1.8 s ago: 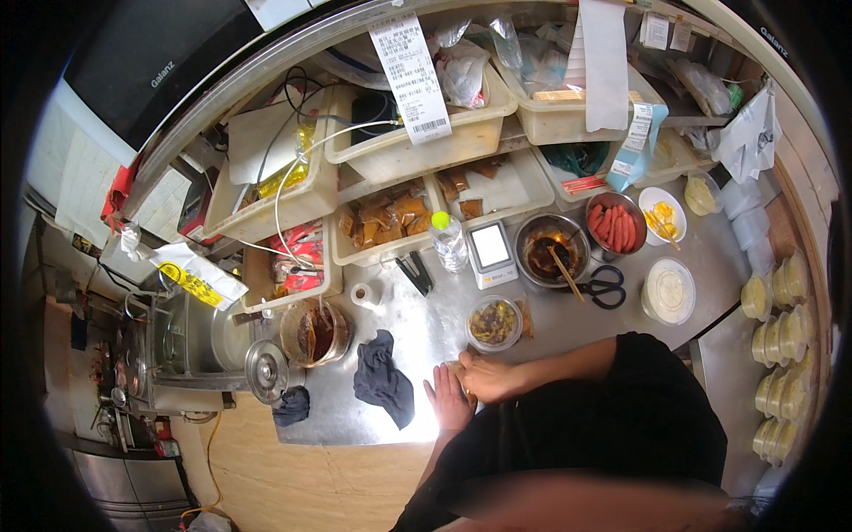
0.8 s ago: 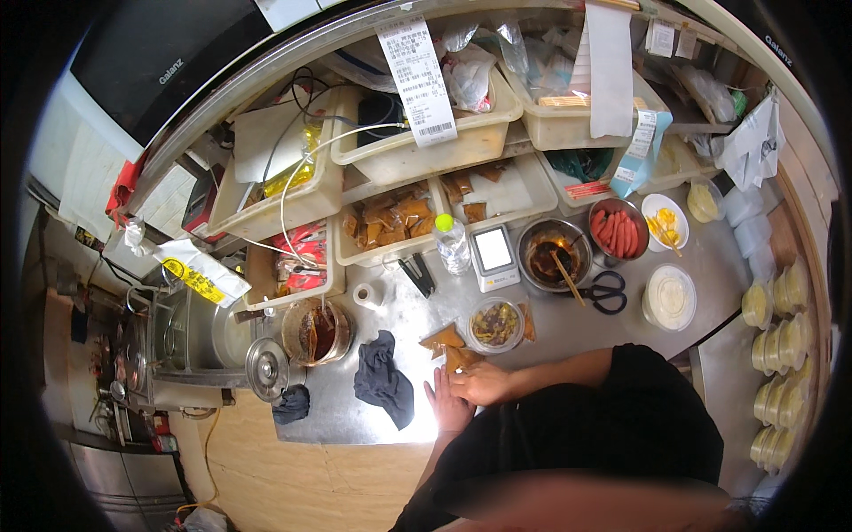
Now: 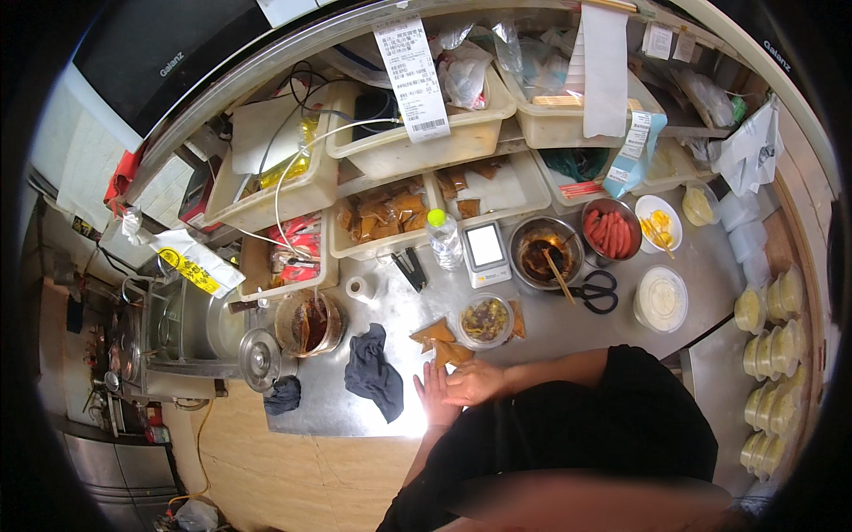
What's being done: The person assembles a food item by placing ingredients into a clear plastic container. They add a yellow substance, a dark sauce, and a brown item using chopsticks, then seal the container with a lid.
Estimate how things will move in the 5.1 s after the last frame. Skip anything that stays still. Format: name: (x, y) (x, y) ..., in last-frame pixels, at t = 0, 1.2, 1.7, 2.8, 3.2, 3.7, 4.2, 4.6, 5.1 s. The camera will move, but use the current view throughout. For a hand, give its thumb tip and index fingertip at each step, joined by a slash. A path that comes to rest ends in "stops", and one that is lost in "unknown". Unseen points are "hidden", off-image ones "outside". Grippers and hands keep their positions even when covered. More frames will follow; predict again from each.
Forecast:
left hand: (459, 385)/(442, 367) (442, 396)/(432, 402) (443, 395)/(434, 401) (443, 399)/(434, 405) (448, 396)/(438, 402) (441, 391)/(431, 397) unknown
right hand: (446, 402)/(451, 392) (491, 193)/(510, 203) outside outside outside outside outside outside outside

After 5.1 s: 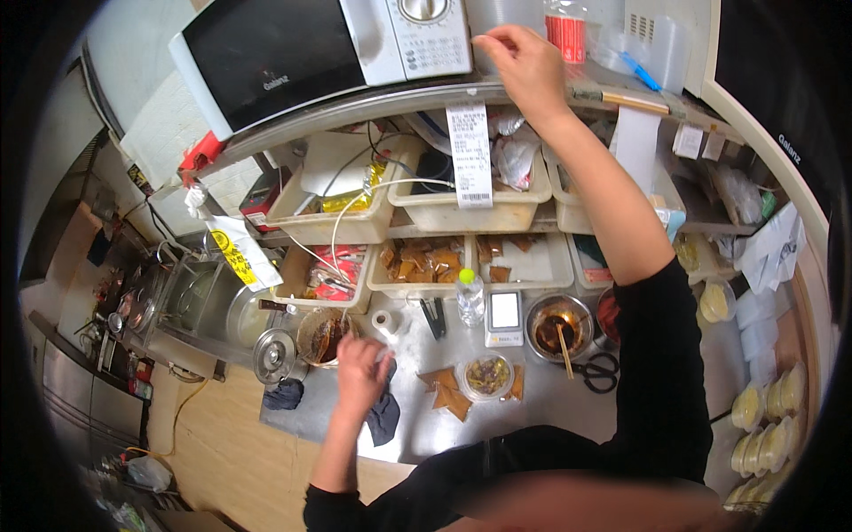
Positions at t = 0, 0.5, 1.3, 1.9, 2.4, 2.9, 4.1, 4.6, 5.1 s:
black microwave door: (280, 56) (271, 50) (150, 175) (132, 187) (134, 183) stops
clear plastic container of noodles: hidden hidden (317, 44) (320, 43) (325, 48) (242, 131) (410, 435) (407, 430) (409, 426)
clear round plastic lid: hidden hidden (295, 33) (299, 32) hidden hidden (410, 431) stops
left hand: (390, 356)/(382, 349) (373, 11)/(343, 10) (137, 123)/(133, 142) (72, 246)/(80, 229) unknown
right hand: (475, 42)/(491, 35) (431, 49)/(465, 22) (433, 43)/(464, 12) (339, 29)/(338, 4) (328, 13)/(341, 11) (284, 76)/(283, 69) (444, 455)/(435, 427) (440, 451)/(437, 414) (440, 444)/(438, 412)

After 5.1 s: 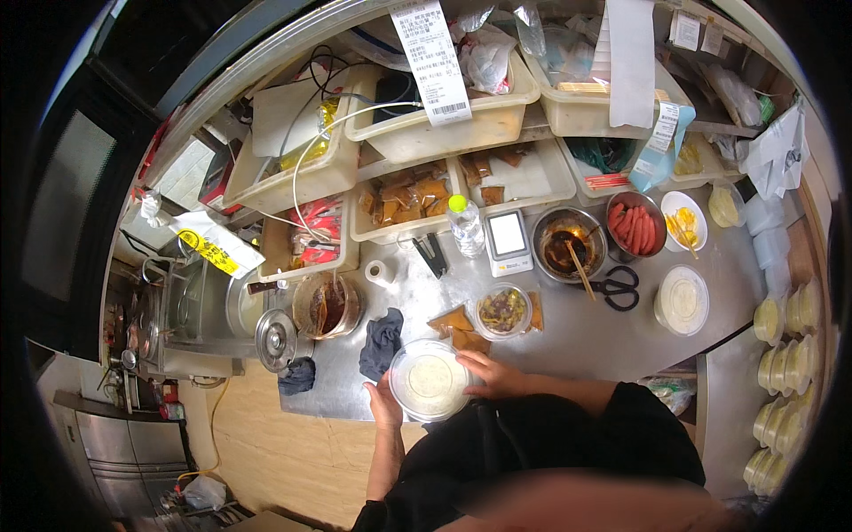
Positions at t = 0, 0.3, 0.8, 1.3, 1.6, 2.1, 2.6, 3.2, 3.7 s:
clear plastic container of noodles: (430, 380) (429, 380) (429, 379) (431, 380) (432, 382) (438, 383) (435, 392) (420, 398) (381, 471)
clear round plastic lid: (430, 378) (429, 379) (429, 378) (431, 377) (434, 373) (533, 332) (557, 344) hidden hidden
dark gray cloth: (379, 344) (370, 340) (360, 352) stops
left hand: (363, 383)/(391, 368) (347, 374)/(367, 363) (380, 389)/(387, 389) (392, 396)/(397, 396) (395, 395)/(398, 397) (404, 400)/(401, 404) (410, 418)/(406, 419) (426, 422)/(425, 424) (401, 486)/(398, 485)
right hand: (467, 394)/(457, 359) (466, 390)/(457, 358) (467, 386)/(458, 357) (468, 384)/(459, 359) (468, 376)/(466, 367) (582, 330)/(582, 320) (603, 363)/(597, 360) (486, 294)/(484, 293) (367, 384)/(363, 385)

